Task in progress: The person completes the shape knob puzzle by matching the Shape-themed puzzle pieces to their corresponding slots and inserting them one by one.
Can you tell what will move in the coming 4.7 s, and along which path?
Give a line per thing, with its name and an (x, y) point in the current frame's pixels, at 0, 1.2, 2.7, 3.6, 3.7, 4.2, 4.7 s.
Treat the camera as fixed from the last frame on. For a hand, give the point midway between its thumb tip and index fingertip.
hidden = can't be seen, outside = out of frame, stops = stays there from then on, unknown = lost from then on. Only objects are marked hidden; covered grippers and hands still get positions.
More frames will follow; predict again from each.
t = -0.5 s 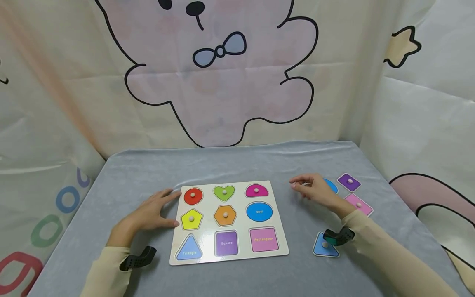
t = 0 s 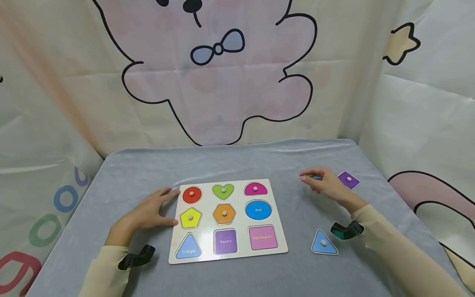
blue oval puzzle piece: (319, 180) (324, 183) (320, 184) (309, 181) (308, 182) (304, 183) (299, 187)
right hand: (304, 178) (327, 180) (324, 182) (314, 181) (313, 181) (309, 184) (305, 187)

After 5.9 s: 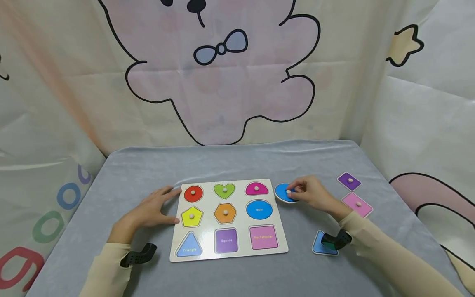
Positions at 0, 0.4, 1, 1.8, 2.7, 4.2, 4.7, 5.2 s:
blue oval puzzle piece: (287, 193) (282, 198) (272, 204) (259, 209) stops
right hand: (291, 195) (285, 199) (275, 205) (263, 211) (260, 212) (282, 209) (301, 220) (320, 231)

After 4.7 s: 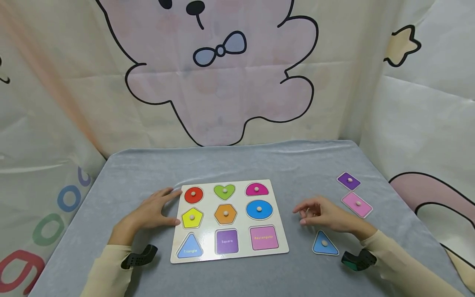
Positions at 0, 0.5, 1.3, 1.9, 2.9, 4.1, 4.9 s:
light blue triangle puzzle piece: (324, 244) (324, 244) (325, 244) (324, 243) (299, 218) (262, 210) (249, 211)
right hand: (302, 220) (320, 230) (330, 243) (330, 247) (303, 220) (266, 212) (251, 212)

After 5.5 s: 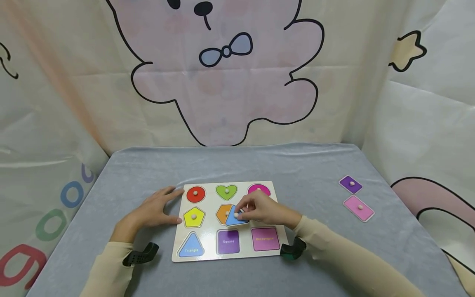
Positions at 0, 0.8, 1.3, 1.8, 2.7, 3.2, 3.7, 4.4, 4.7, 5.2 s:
light blue triangle puzzle piece: (236, 216) (219, 225) (207, 233) (195, 242) (191, 245) stops
right hand: (239, 220) (221, 228) (209, 235) (198, 244) (191, 248) (192, 248) (194, 244) (213, 228) (225, 224) (249, 209)

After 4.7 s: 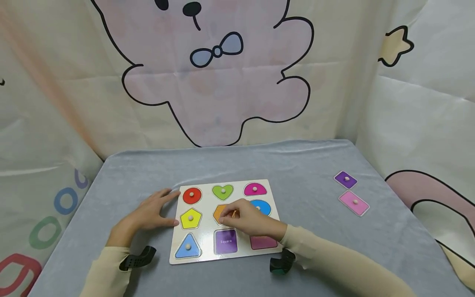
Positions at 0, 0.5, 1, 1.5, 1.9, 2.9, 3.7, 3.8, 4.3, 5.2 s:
right hand: (222, 224) (245, 208) (259, 202) (273, 193) (288, 186) (318, 176) (339, 173) (341, 173) (349, 173) (351, 179)

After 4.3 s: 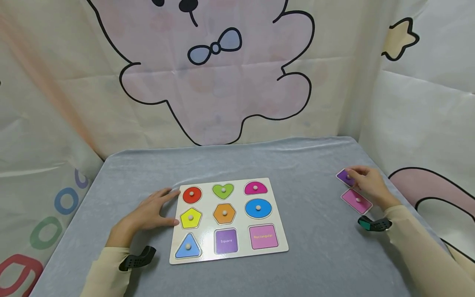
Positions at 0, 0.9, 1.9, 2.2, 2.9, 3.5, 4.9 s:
purple square puzzle piece: (347, 177) (347, 178) (345, 175) (342, 175) (329, 175) (320, 177) (295, 188)
right hand: (351, 171) (354, 177) (352, 174) (349, 173) (336, 174) (328, 176) (303, 187)

